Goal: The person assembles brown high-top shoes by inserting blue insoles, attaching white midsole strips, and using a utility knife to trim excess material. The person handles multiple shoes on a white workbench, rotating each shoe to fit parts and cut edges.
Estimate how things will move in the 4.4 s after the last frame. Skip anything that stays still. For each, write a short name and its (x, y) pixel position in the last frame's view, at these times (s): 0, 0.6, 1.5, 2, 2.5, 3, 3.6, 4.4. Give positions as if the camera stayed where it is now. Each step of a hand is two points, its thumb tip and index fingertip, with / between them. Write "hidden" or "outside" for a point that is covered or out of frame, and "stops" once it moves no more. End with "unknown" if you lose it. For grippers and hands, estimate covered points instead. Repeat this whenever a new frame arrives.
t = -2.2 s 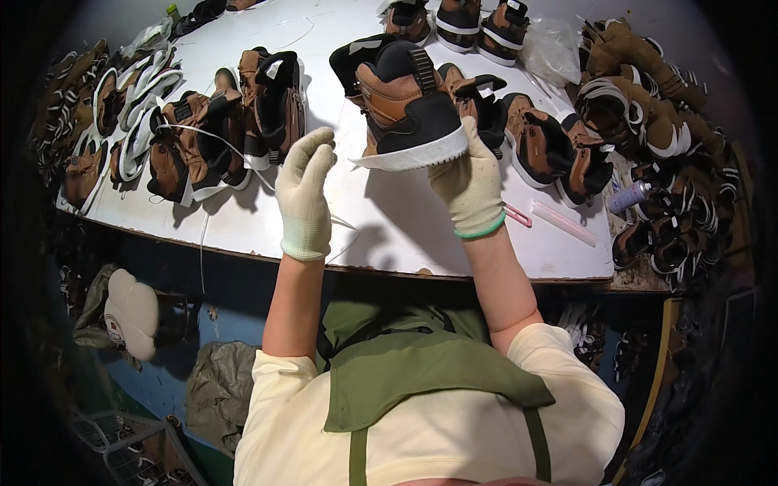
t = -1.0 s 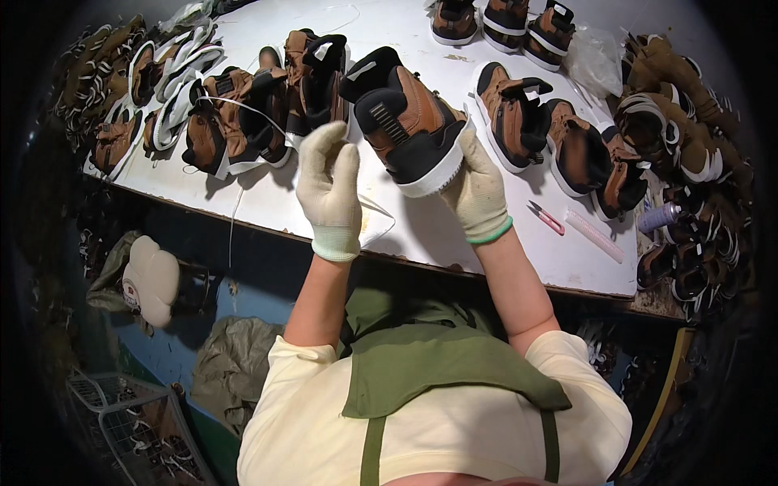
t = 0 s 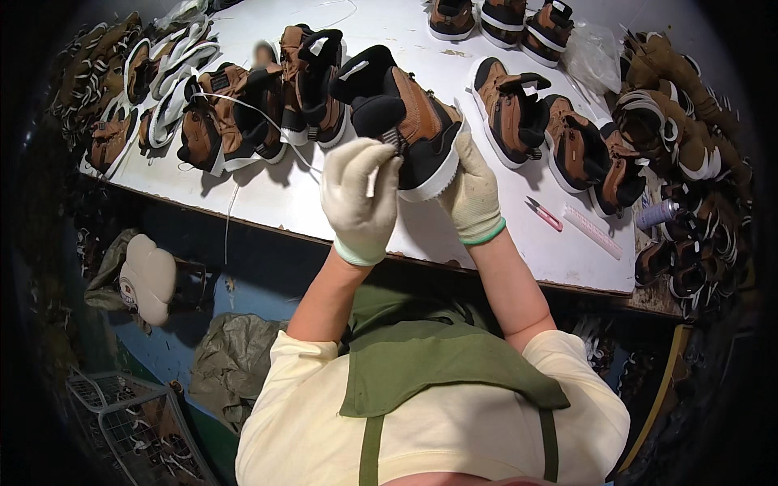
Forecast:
brown and black high-top shoe: (405, 122) (407, 127) (435, 113) (428, 99) (432, 126) (426, 130) (431, 131) (444, 152)
left hand: (392, 159)/(385, 147) (380, 147)/(354, 115) (432, 132)/(374, 93) (440, 134)/(388, 90) (435, 143)/(405, 99) (430, 163)/(373, 101) (434, 166)/(373, 111) (435, 182)/(400, 136)
right hand: (469, 128)/(434, 111) (468, 133)/(441, 112) (492, 136)/(458, 117) (436, 164)/(413, 159) (448, 142)/(414, 85) (442, 128)/(412, 86) (435, 122)/(414, 85) (450, 166)/(426, 124)

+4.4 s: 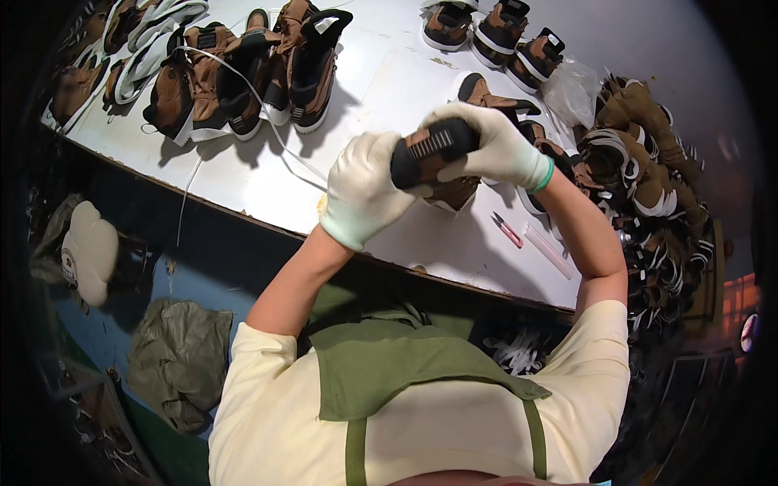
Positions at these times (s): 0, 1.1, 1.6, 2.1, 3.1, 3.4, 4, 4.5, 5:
brown and black high-top shoe: (439, 158) (456, 169) (457, 162) (457, 163) (437, 154) (431, 133) (423, 130) (420, 114) (415, 103)
left hand: (420, 186)/(401, 134) (439, 203)/(416, 165) (444, 196)/(423, 163) (449, 195)/(426, 160) (427, 192)/(397, 149) (394, 200)/(369, 160) (400, 170)/(368, 134) (398, 152)/(364, 122) (395, 141)/(364, 106)
right hand: (443, 173)/(428, 127) (472, 190)/(456, 149) (477, 177)/(450, 137) (480, 176)/(452, 137) (458, 176)/(433, 140) (408, 176)/(383, 170) (470, 204)/(472, 186) (481, 202)/(484, 190) (491, 161)/(509, 147)

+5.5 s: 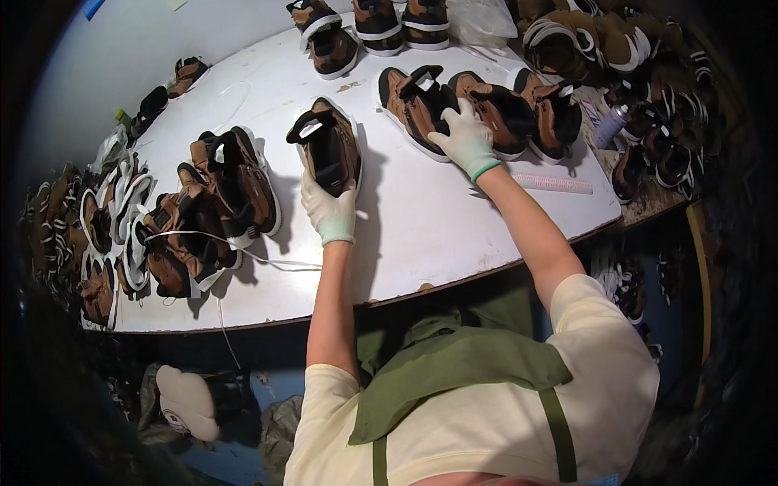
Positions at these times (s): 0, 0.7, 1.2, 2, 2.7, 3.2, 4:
brown high-top shoe with loose white edging: (247, 182) (247, 182) (244, 179) (260, 213) (347, 212) (382, 245) (291, 286)
left hand: (350, 182)/(307, 169) (342, 175)/(308, 159) (280, 207)/(245, 202) (271, 271)/(267, 276) (278, 279)/(277, 255) (305, 274)/(309, 262) (224, 329)/(230, 310)
right hand: (433, 137)/(445, 120) (417, 142)/(429, 129) (424, 160)/(434, 131) (325, 219)/(319, 215) (371, 212)/(361, 212) (412, 275)/(414, 285) (461, 140)/(466, 116)

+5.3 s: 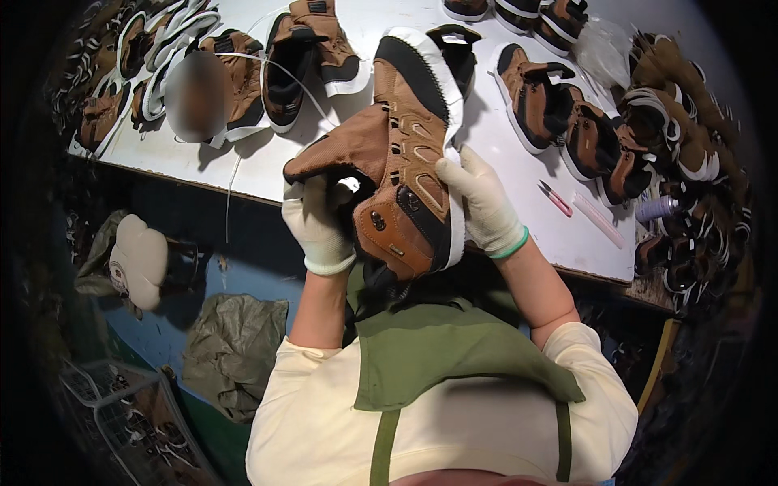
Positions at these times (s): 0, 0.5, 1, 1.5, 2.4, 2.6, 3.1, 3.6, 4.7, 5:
brown high-top shoe with loose white edging: (404, 164) (498, 166) (394, 175) (368, 168) (522, 164) (527, 168) (527, 158) (539, 158) (490, 184) (497, 187)
brown high-top shoe with white sole: (532, 97) (532, 97) (532, 97) (521, 59) (580, 73) stops
left hand: (310, 174)/(324, 163) (410, 172)/(403, 145) (301, 185)/(324, 163) (278, 190)/(301, 166) (448, 140)/(454, 144) (449, 148)/(454, 140) (451, 140)/(456, 129) (464, 157)/(467, 120) (478, 162)/(469, 154) (486, 166)/(483, 152)
right hand: (443, 157)/(428, 146) (525, 186)/(522, 173) (544, 150)/(566, 126) (514, 78)/(527, 66) (547, 193)/(551, 171) (553, 194)/(554, 174) (559, 189)/(555, 172) (565, 192)/(565, 179) (508, 218)/(507, 202) (513, 216)/(512, 199)

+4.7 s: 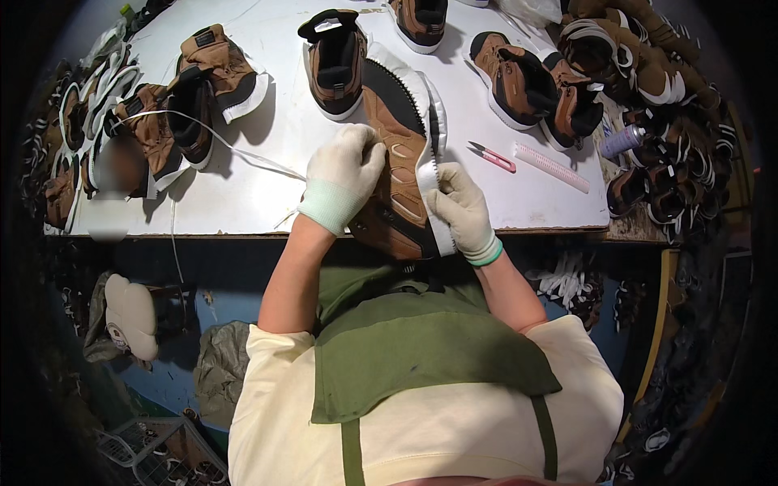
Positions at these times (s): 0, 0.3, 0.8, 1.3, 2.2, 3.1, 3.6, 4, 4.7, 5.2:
brown high-top shoe with loose white edging: (399, 164) (407, 165) (404, 169) (400, 183) (403, 185) stops
pink thread snips: (492, 157) (492, 157) (492, 157) (492, 157) (494, 127) (412, 126) (412, 139) stops
left hand: (378, 145)/(369, 139) (385, 147)/(381, 132) (389, 149)/(386, 143) (374, 145)/(371, 142) (379, 143)/(374, 142) (375, 144)/(374, 140) (375, 146)/(373, 142) (374, 146)/(372, 142) (373, 148)/(369, 144) (377, 150)/(378, 141)
right hand: (428, 194)/(423, 177) (436, 190)/(430, 173) (434, 187)/(425, 170) (491, 158)/(481, 146) (497, 131)/(494, 133) (410, 144)/(412, 133) (408, 152)/(410, 141) (399, 151)/(404, 144) stops

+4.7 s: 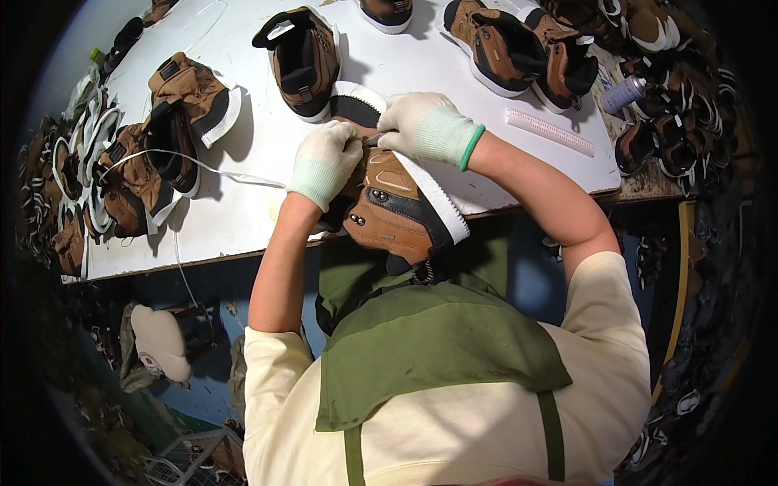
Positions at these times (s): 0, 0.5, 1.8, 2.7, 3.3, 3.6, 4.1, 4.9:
brown high-top shoe with loose white edging: (393, 185) (393, 185) (386, 182) (399, 170) (415, 166) (406, 179) (400, 186) (399, 184)
pink thread snips: (377, 139) (378, 137) (376, 105) (412, 151) (473, 162) (442, 154) (404, 147) (403, 147)
left hand: (355, 144)/(351, 140) (359, 145)/(360, 136) (309, 133)/(310, 125) (341, 212)/(336, 187) (382, 246)/(375, 216) (351, 184)/(348, 165) (356, 171)/(356, 164) (353, 172)/(353, 163)
right hand: (385, 143)/(388, 135) (386, 146)/(391, 137) (387, 110)/(385, 107) (430, 164)/(430, 150) (457, 177)/(455, 156) (438, 176)/(437, 160) (421, 168)/(416, 158) (426, 171)/(424, 158)

